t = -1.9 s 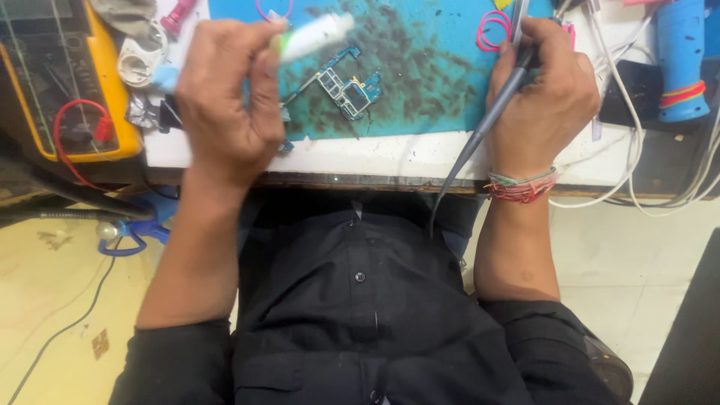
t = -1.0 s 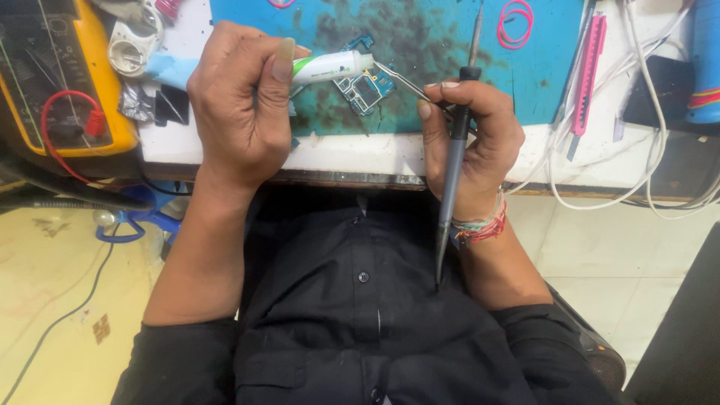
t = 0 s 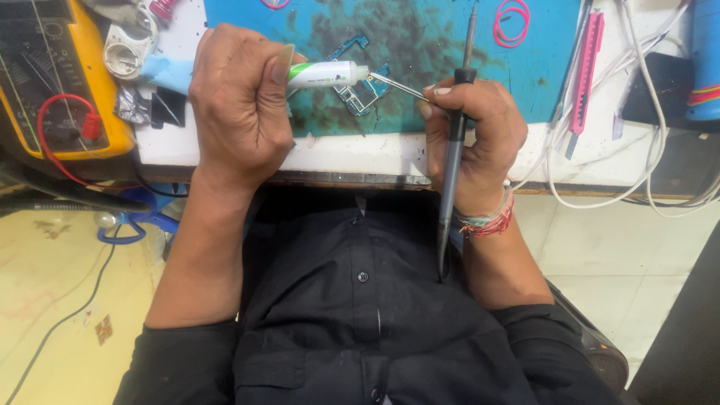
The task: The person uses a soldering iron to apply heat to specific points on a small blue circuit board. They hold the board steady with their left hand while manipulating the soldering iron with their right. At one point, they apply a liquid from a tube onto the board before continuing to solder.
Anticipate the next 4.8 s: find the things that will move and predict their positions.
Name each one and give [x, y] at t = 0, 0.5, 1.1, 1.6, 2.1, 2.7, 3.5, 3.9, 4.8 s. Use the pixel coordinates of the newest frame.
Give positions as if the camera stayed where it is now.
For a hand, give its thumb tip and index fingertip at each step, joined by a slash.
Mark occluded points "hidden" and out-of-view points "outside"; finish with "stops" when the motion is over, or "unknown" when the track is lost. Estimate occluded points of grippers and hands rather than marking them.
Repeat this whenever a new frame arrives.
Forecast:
white flux syringe with green stripe: [312, 74] [311, 73] [284, 31] stops
grey soldering iron: [454, 150] [455, 149] [468, 138] [456, 152] [452, 154] [502, 117] [441, 175] stops
metal tweezers: [416, 93] [416, 93] [434, 79] [429, 101] [427, 103] [484, 43] [512, 43] stops
small blue circuit board: [354, 90] [354, 90] [354, 90] [345, 68] [343, 71] [341, 71] [342, 60] stops
left hand: [278, 56]/[292, 68] [277, 51]/[288, 66] [256, 27]/[251, 19] [353, 120]/[353, 94] [358, 117]/[354, 96] [356, 118]/[354, 97] [355, 112]/[353, 90] stops
right hand: [427, 99]/[444, 94] [426, 97]/[445, 91] [444, 89]/[466, 79] [438, 104]/[449, 96] [434, 105]/[443, 95] [485, 71]/[503, 56] [405, 127]/[422, 119] stops

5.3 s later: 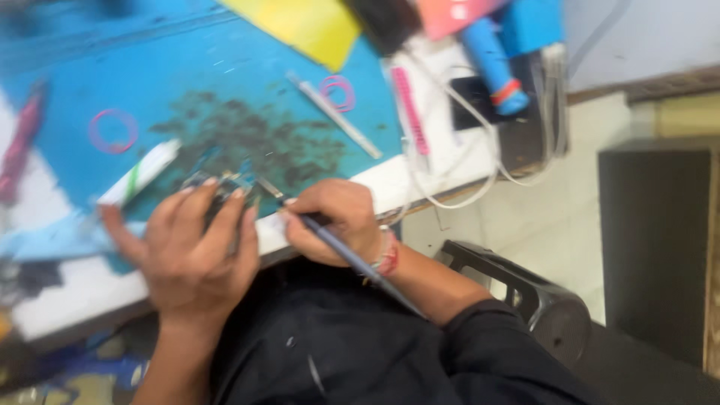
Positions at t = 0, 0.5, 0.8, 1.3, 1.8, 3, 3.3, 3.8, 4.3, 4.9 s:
grey soldering iron: [335, 244] [346, 231] [340, 233] [340, 236] [347, 241] [326, 245] [325, 246] [321, 233] [336, 232] [328, 233]
small blue circuit board: [223, 183] [232, 164] [229, 165] [224, 169] [233, 175] [229, 170] stops
left hand: [250, 212]/[238, 201] [258, 205]/[248, 188] [253, 207]/[242, 189] [249, 207]/[241, 192] [262, 210]/[250, 192] [253, 204]/[245, 188] stops
right hand: [289, 216]/[297, 206] [299, 203]/[312, 195] [295, 207]/[308, 199] [294, 207]/[305, 200] [299, 211]/[307, 201] [287, 212]/[288, 205] [286, 210]/[284, 204] [290, 196]/[286, 192] [291, 199]/[299, 191] [286, 200]/[290, 195]

